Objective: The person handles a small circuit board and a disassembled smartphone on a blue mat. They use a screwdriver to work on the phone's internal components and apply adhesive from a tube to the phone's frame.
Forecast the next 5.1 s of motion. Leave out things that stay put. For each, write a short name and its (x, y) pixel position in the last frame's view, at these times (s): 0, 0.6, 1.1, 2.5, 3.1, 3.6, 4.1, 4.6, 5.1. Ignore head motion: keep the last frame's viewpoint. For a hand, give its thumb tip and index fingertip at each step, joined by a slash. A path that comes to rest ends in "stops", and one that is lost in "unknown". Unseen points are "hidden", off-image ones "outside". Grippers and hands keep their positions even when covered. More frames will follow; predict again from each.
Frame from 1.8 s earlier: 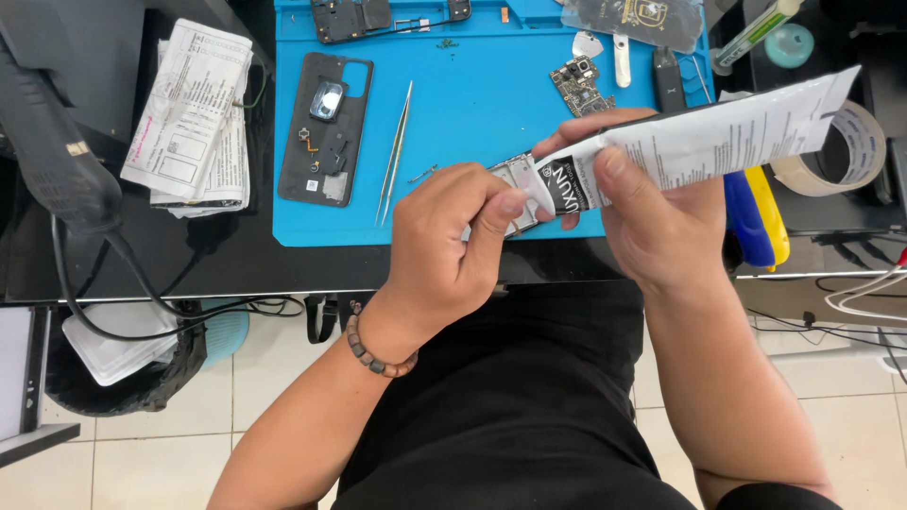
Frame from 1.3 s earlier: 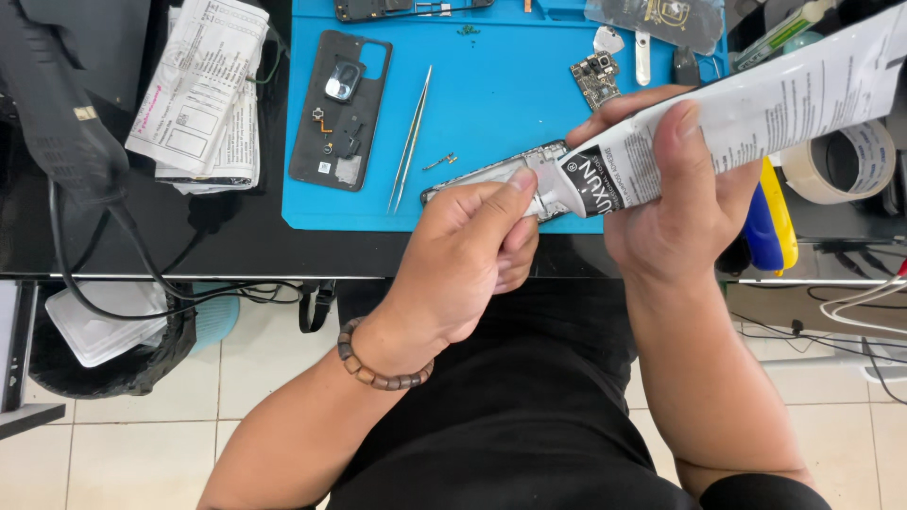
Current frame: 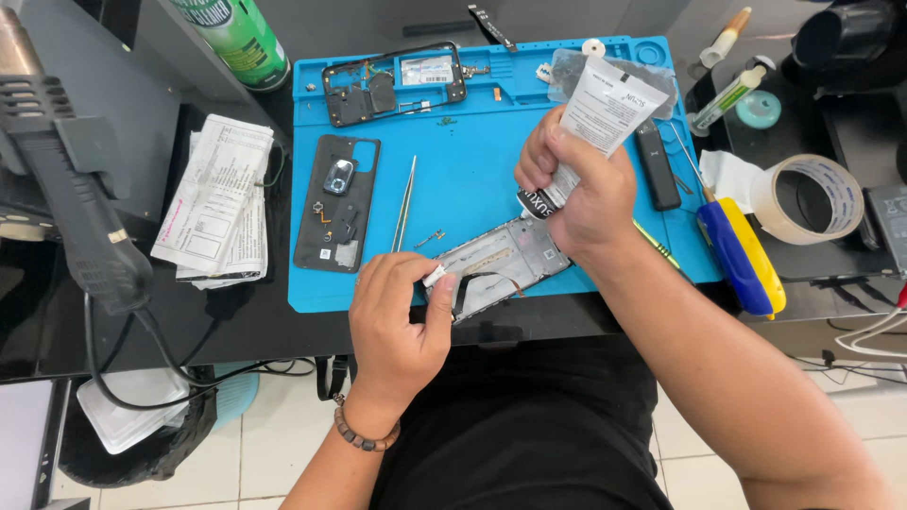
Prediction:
white adhesive tube: (588, 135) (572, 149) (568, 153) (590, 168) (588, 168) (603, 160) (614, 148) (613, 152) (623, 142)
small white tube cap with pin: (435, 275) (438, 278) (439, 279) (444, 280) (440, 276) (443, 280) (453, 205) (441, 204) (441, 204)
left hand: (449, 275)/(442, 270) (453, 275)/(440, 273) (455, 278)/(442, 277) (457, 275)/(447, 275) (455, 275)/(447, 268) (450, 279)/(439, 289) (457, 210)/(437, 207) (499, 301)/(472, 246) (477, 283)/(477, 245)
right hand: (545, 129)/(544, 145) (533, 154)/(537, 164) (528, 158)/(540, 169) (561, 144)/(583, 163) (559, 139)/(578, 160) (582, 133)/(589, 155) (601, 119)/(598, 140) (596, 125)/(592, 146) (603, 131)/(590, 147)

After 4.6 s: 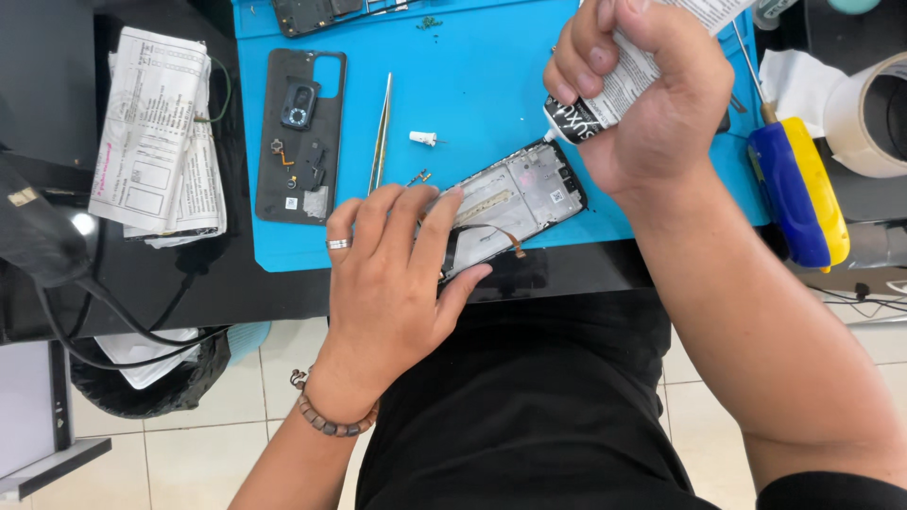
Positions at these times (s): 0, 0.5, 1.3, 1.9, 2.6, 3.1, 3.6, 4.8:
white adhesive tube: (641, 60) (658, 44) (594, 48) (598, 50) (613, 44) (635, 25) (661, 11) (665, 15)
left hand: (489, 261)/(454, 194) (462, 239)/(458, 196) (453, 233)/(467, 209) (460, 240)/(467, 210) stops
right hand: (618, 18)/(610, 52) (627, 25)/(606, 54) (517, 54)/(539, 90) (516, 48)/(531, 90) (531, 36)/(548, 79) (551, 29)/(566, 79) (574, 16)/(584, 68) (579, 17)/(593, 63)

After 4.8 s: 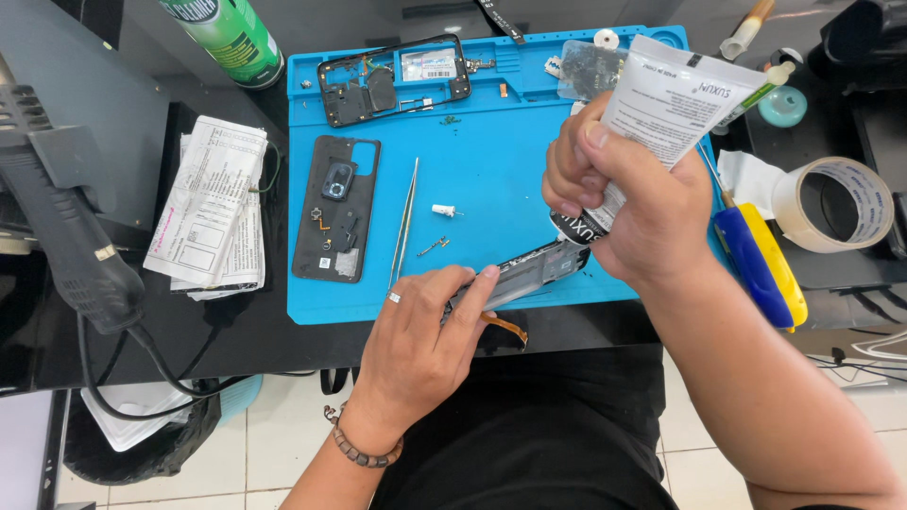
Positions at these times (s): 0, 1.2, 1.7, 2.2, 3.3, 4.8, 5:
white adhesive tube: (648, 139) (645, 142) (593, 149) (582, 151) (682, 149) (750, 277) (713, 308)
small white tube cap with pin: (444, 210) (444, 210) (444, 210) (444, 210) (444, 210) (459, 284) (483, 382)
phone screen frame with silver plate: (519, 276) (506, 261) (507, 264) (505, 266) (509, 261) (501, 264) (501, 264)
left hand: (482, 298)/(491, 271) (497, 301)/(474, 242) (499, 303)/(470, 244) (498, 303)/(469, 244) (495, 306)/(466, 248) (460, 286)/(463, 277) (482, 385)/(485, 372)
right hand: (588, 138)/(597, 165) (605, 133)/(592, 154) (550, 142)/(548, 162) (538, 144)/(537, 166) (650, 133)/(631, 152) (700, 263)/(698, 244) (658, 324)/(648, 281)

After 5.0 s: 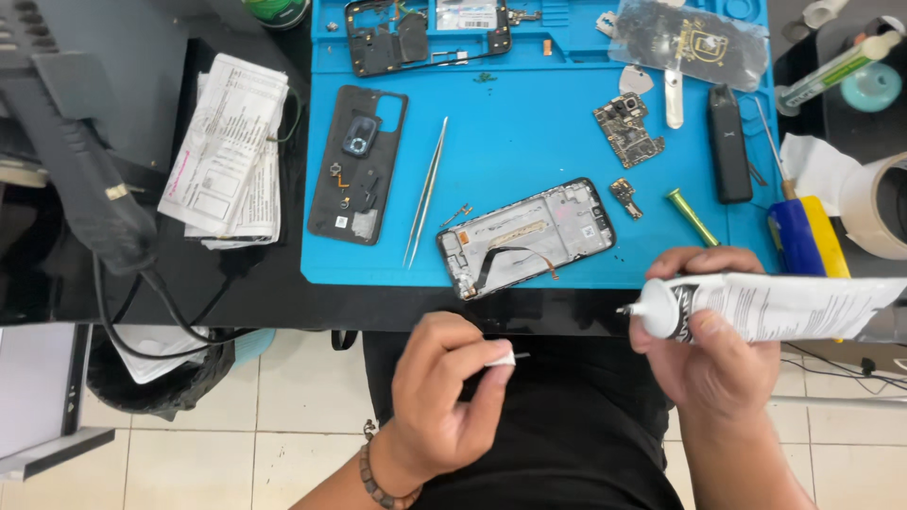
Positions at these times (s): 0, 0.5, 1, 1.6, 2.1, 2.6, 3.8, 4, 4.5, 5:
white adhesive tube: (765, 307) (672, 346) (665, 344) (669, 346) (672, 347) (671, 346) (675, 370) (684, 379) (674, 369) (681, 377)
small white tube cap with pin: (502, 358) (511, 381) (516, 398) (519, 401) (517, 401) (515, 398) (511, 408) (530, 388) (529, 405) (556, 396)
left hand: (500, 361)/(504, 348) (515, 381)/(521, 374) (523, 401)/(528, 392) (526, 404)/(529, 397) (527, 403)/(529, 399) (523, 399)/(528, 399) (523, 409)/(524, 396) (512, 431)/(510, 379) (527, 415)/(531, 396) (557, 405)/(548, 397)
right hand: (700, 318)/(693, 271) (623, 360)/(606, 318) (629, 357)/(603, 317) (630, 362)/(605, 321) (628, 362)/(606, 324) (625, 364)/(600, 325) (600, 376)/(593, 339) (602, 382)/(595, 343) (602, 372)/(594, 341) (603, 379)/(596, 349)

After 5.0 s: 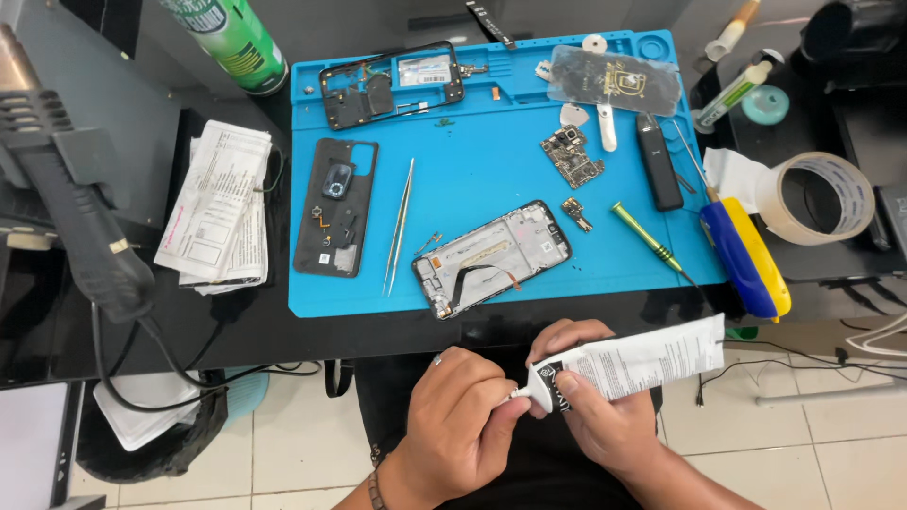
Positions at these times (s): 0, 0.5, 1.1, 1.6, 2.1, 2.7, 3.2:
white adhesive tube: (626, 363) (719, 263) (663, 239) (464, 144) (453, 131) (439, 164) (422, 155)
small white tube cap with pin: (517, 392) (557, 259) (498, 248) hidden hidden hidden hidden
left hand: (518, 399)/(514, 397) (409, 308)/(404, 300) (461, 283)/(453, 247) (405, 260)/(403, 256) (406, 254)/(403, 254) (405, 249)/(400, 248) (405, 246)/(400, 252)
right hand: (561, 374)/(554, 350) (615, 248)/(638, 220) (576, 223)/(561, 202) (496, 152)/(489, 131) (479, 138)/(481, 126) (462, 192)/(463, 168) (440, 239)/(442, 234)

